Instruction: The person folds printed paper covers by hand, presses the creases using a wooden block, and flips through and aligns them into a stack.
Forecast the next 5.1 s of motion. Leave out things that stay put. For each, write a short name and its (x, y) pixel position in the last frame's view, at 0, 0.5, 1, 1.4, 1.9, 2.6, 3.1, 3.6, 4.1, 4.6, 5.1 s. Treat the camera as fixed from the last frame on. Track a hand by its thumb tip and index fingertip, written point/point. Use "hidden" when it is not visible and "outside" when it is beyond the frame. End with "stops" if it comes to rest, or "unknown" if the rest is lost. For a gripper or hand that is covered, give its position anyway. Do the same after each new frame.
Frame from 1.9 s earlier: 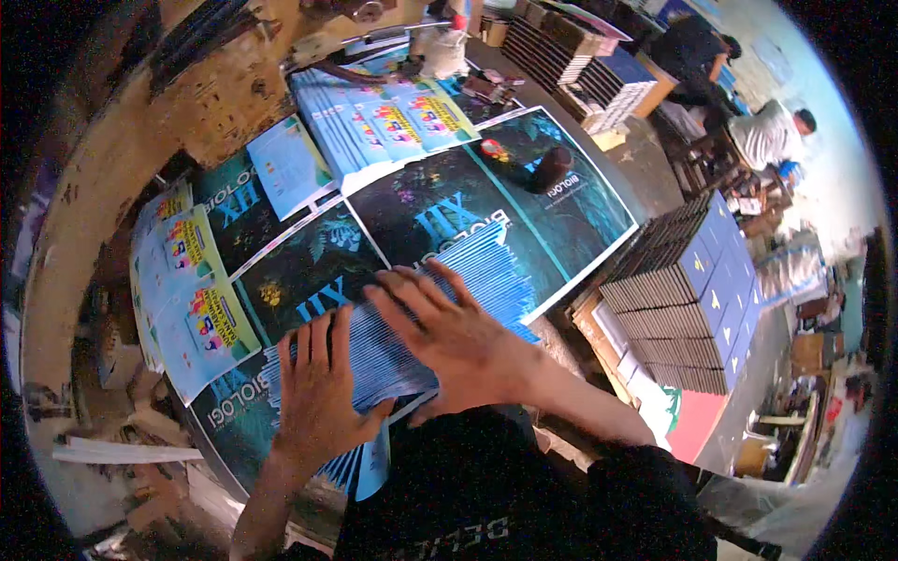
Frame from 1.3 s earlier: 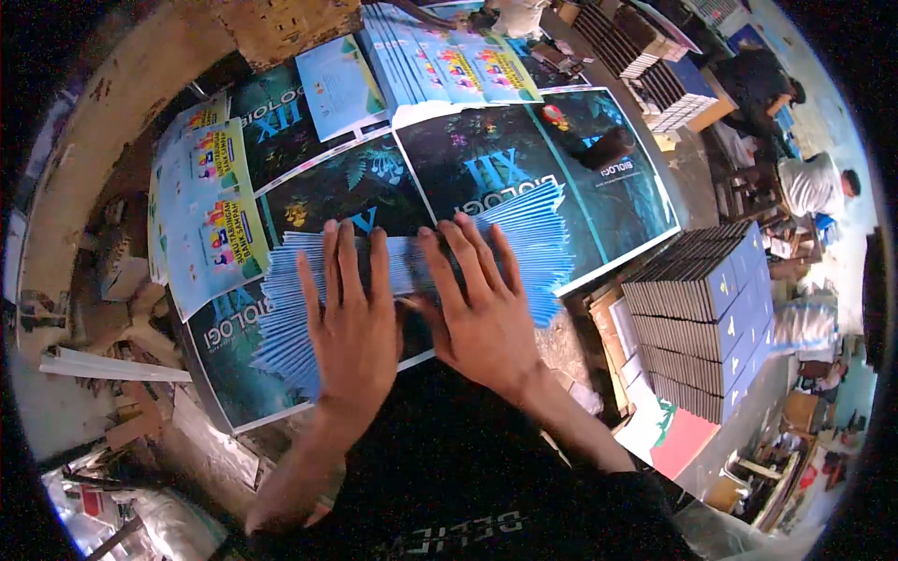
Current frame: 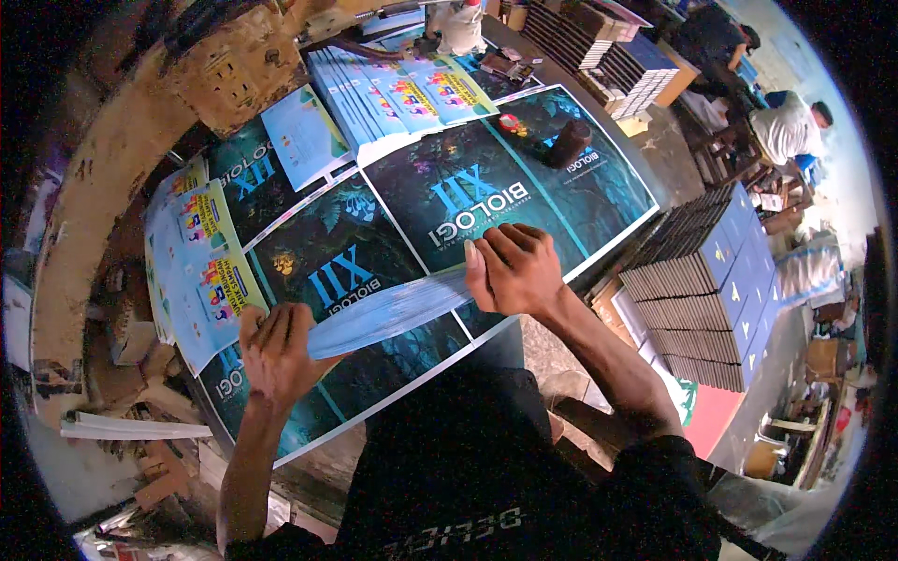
stack of folded blue covers: (390, 311) (402, 311) (396, 323) (393, 305) (411, 338) (420, 307) (398, 324) (444, 306) (424, 305) (422, 303) (416, 292)
left hand: (349, 340)/(302, 323) (316, 367)/(278, 342) (308, 391)/(278, 338) (317, 364)/(252, 322) (309, 380)/(266, 354) (362, 359)/(320, 333) (338, 370)/(308, 324) (355, 372)/(295, 345) (344, 365)/(281, 361) (335, 356)/(304, 348) (340, 355)/(308, 345)
right hand: (474, 249)/(480, 253) (479, 337)/(487, 248) (517, 324)/(509, 243) (469, 327)/(490, 245) (496, 320)/(506, 275) (537, 180)/(564, 90) (297, 400)/(278, 314) (396, 386)/(338, 303) (519, 314)/(537, 225) (539, 303)/(533, 249) (520, 299)/(524, 263)

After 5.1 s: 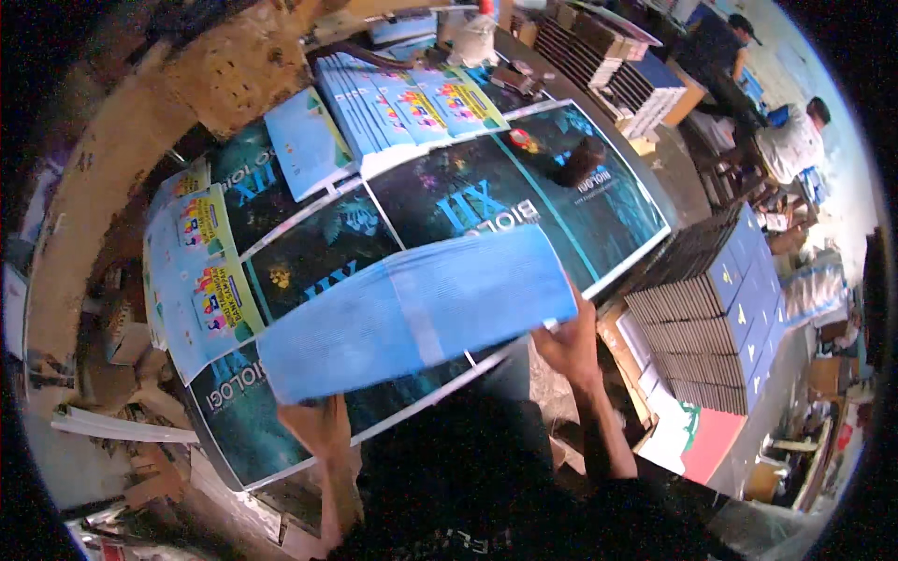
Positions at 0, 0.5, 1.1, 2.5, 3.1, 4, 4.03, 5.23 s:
stack of folded blue covers: (418, 313) (404, 329) (399, 340) (405, 326) (404, 330) (384, 339) (384, 340) (395, 338)
dark wooden block: (579, 161) (579, 161) (579, 161) (579, 161) (596, 166) (409, 281) (418, 269) (509, 227)
left hand: (336, 375)/(303, 362) (294, 379)/(255, 351) (305, 388)/(276, 368) (436, 328)/(391, 259) (447, 310)/(389, 240) (441, 314)/(389, 256) (443, 312)/(391, 253) (464, 304)/(460, 256)
right hand: (528, 324)/(533, 286) (507, 315)/(503, 246) (506, 327)/(500, 289) (484, 322)/(494, 293) (581, 118)/(588, 142) (370, 218)/(413, 281) (388, 223)/(413, 273) (483, 156)/(490, 227)

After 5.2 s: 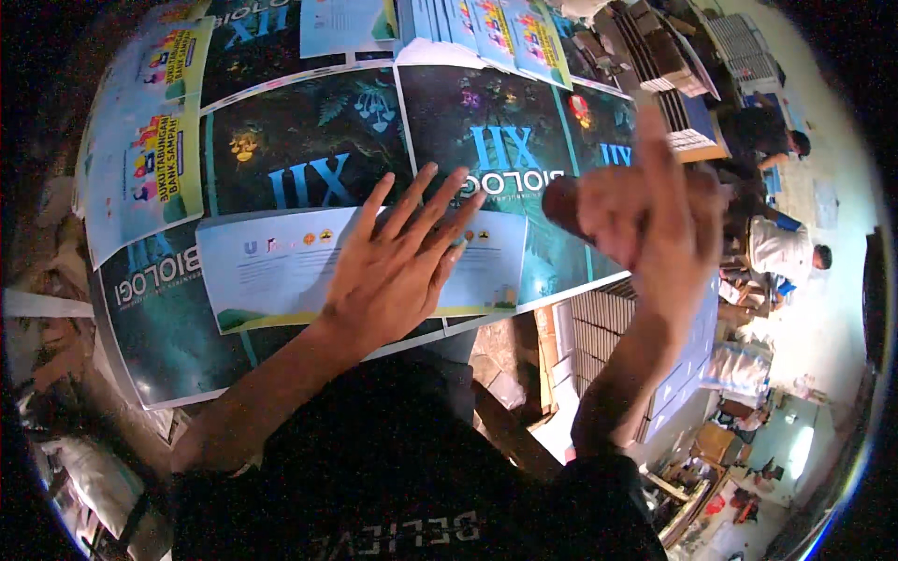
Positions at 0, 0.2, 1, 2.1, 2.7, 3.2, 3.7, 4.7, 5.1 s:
stack of folded blue covers: (365, 266) (364, 267) (359, 257) (350, 248) (336, 247) (326, 256) (391, 234) (371, 232) (373, 247)
dark wooden block: (568, 205) (546, 219) (384, 183) (131, 282) (86, 307) (99, 286) (157, 172) (269, 161) (613, 232)
left hand: (459, 255)/(478, 201) (455, 255)/(479, 207) (467, 273)/(486, 216) (445, 270)/(452, 220) (412, 280)/(404, 201) (390, 281)/(359, 193) (340, 265)/(333, 189) (191, 210)/(197, 154) (343, 287)/(322, 175)
right hand: (607, 124)/(562, 198) (562, 132)/(556, 216) (561, 105)/(535, 188) (264, 96)/(311, 184) (191, 108)/(244, 184) (169, 127)/(230, 174) (147, 191)/(161, 171) (240, 145)/(277, 171) (603, 158)/(593, 198)

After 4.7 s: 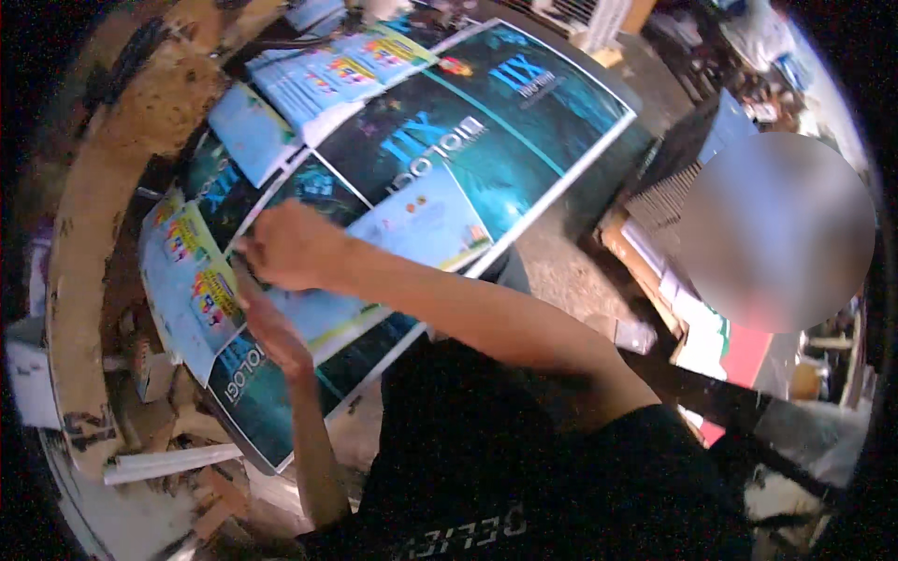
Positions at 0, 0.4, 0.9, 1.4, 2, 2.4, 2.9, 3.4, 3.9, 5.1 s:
stack of folded blue covers: (376, 259) (369, 266) (378, 270) (379, 276) (384, 273) (374, 273) (381, 271) (377, 276) (370, 291) (366, 268)
dark wooden block: (255, 252) (496, 129) (508, 86) stops
small batch of folded blue covers: (297, 93) (297, 93) (297, 93) (297, 93) (297, 93) (297, 93) (297, 93) (297, 66) (272, 75) hidden
left hand: (243, 314)/(230, 282) (367, 304)/(308, 244) (354, 326)/(315, 247) (368, 323)/(332, 258) (376, 324)/(340, 252) (375, 327)/(335, 251) (373, 320)/(332, 248) (380, 333)/(334, 243) (364, 319)/(344, 263) (340, 306)/(324, 241)
right hand: (240, 256)/(275, 258) (464, 82)/(493, 113) (484, 39)/(511, 59) (341, 20)/(350, 5) outside outside (291, 98)/(320, 75) (304, 84)/(338, 72) (439, 54)/(377, 35) (432, 264)/(366, 194)

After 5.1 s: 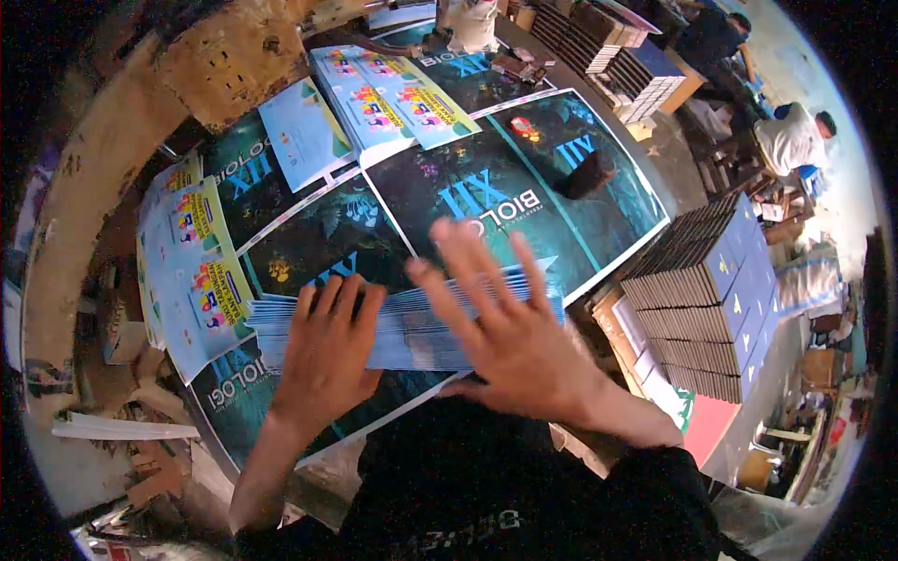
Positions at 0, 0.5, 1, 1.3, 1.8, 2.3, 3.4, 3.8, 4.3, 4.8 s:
left hand: (369, 354)/(373, 289) (292, 371)/(266, 313) (302, 356)/(259, 322) (299, 340)/(257, 303) (371, 338)/(394, 290) (398, 331)/(436, 296) (402, 333)/(434, 298) stops
right hand: (476, 340)/(439, 262) (529, 355)/(529, 271) (490, 337)/(521, 304) (494, 332)/(512, 317) (494, 344)/(514, 339) (512, 443)/(469, 384) (481, 376)/(467, 343) (465, 377)/(464, 331) (456, 394)/(455, 338) (473, 362)/(458, 328)

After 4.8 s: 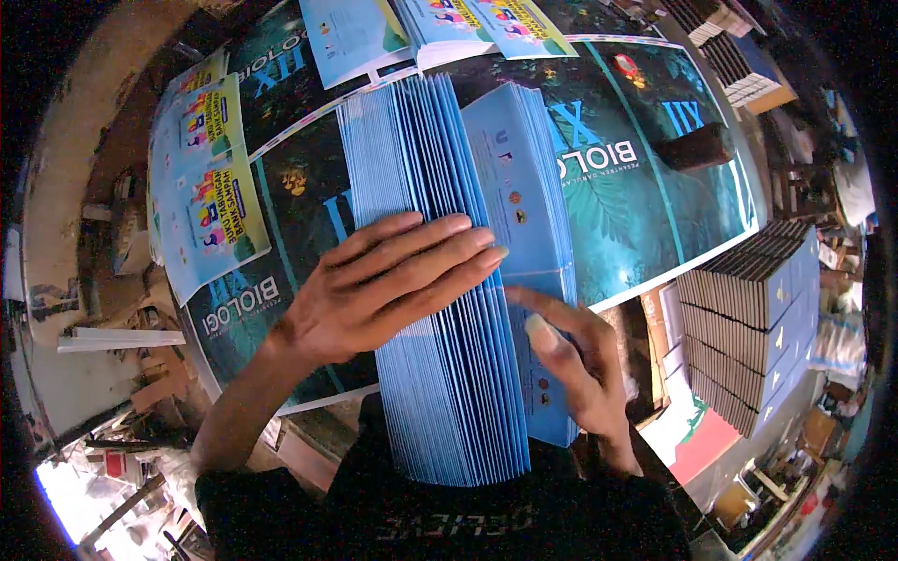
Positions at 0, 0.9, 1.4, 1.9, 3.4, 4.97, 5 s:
stack of folded blue covers: (442, 288) (444, 285) (452, 284) (462, 282) stops
left hand: (436, 286)/(484, 257) (438, 287)/(481, 257) (443, 288)/(487, 262) (439, 287)/(477, 267) (441, 288)/(479, 273) (435, 289)/(470, 278) (435, 290)/(471, 277)
right hand: (523, 348)/(512, 295) (491, 383)/(503, 298) (508, 359)/(507, 306) (517, 346)/(524, 279) (534, 351)/(515, 296) (507, 364)/(513, 303) (500, 369)/(508, 305)

